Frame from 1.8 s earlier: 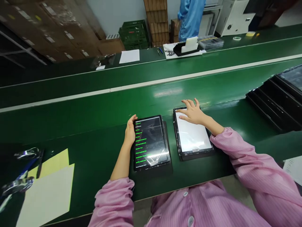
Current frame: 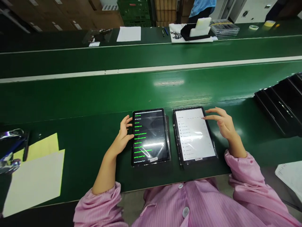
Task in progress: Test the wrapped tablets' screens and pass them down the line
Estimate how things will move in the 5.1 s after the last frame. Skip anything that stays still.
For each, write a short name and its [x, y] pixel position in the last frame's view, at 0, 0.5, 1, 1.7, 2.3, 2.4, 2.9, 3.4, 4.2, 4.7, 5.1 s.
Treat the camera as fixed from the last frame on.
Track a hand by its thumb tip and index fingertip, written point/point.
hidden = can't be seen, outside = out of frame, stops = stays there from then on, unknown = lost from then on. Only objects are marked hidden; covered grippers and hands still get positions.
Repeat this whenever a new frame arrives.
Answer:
left hand: [133, 133]/[128, 116] [133, 138]/[129, 117] [138, 139]/[132, 118] [136, 131]/[127, 116] [134, 128]/[129, 116] [129, 121]/[129, 114] [161, 123]/[159, 109] [162, 127]/[157, 122] [152, 120]/[150, 116] [163, 110]/[162, 112] [161, 100]/[159, 109]
right hand: [219, 120]/[201, 118] [193, 124]/[184, 122] [195, 139]/[188, 144] [208, 126]/[197, 129] [204, 127]/[193, 130] [199, 129]/[190, 132] [209, 115]/[197, 110] [207, 110]/[197, 108] [207, 110]/[196, 110] [197, 98]/[191, 107] [195, 101]/[194, 108]

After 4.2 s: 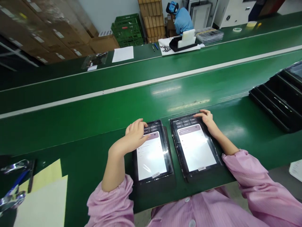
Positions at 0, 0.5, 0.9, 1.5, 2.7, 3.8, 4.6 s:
left hand: [151, 134]/[149, 129] [160, 121]/[160, 122] [157, 113]/[157, 121] [169, 125]/[172, 118] [147, 121]/[152, 113] [161, 139]/[165, 118] [162, 139]/[165, 131]
right hand: [203, 116]/[193, 116] [193, 105]/[188, 113] [191, 108]/[191, 115] [197, 100]/[194, 113] unknown

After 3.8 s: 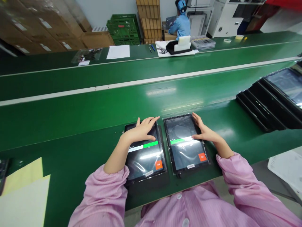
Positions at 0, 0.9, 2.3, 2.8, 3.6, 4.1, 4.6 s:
left hand: [154, 138]/[159, 117] [156, 138]/[159, 129] [125, 124]/[134, 122] [126, 127]/[136, 125] [128, 136]/[128, 127] [130, 167]/[120, 150] [130, 172]/[120, 152]
right hand: [191, 136]/[192, 112] [195, 127]/[197, 125] unknown

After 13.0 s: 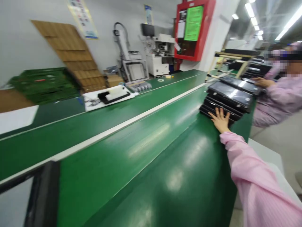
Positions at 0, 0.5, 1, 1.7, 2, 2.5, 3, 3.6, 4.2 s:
stack of wrapped tablets: [226, 103] hidden hidden hidden hidden [207, 135] stops

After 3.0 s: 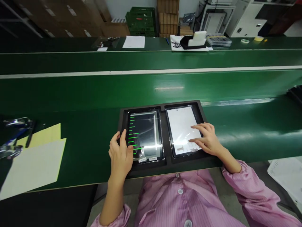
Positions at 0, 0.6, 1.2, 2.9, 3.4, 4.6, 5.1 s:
left hand: [131, 145]/[125, 130] [125, 152]/[134, 140] [126, 150]/[127, 133] [129, 130]/[129, 124] [154, 106]/[156, 106] [156, 116]/[156, 107] [150, 111]/[156, 105]
right hand: [196, 138]/[190, 141] [190, 135]/[183, 136] [196, 134]/[186, 130] [194, 121]/[185, 121] [182, 120]/[178, 127] [188, 111]/[184, 115] [193, 105]/[187, 110]

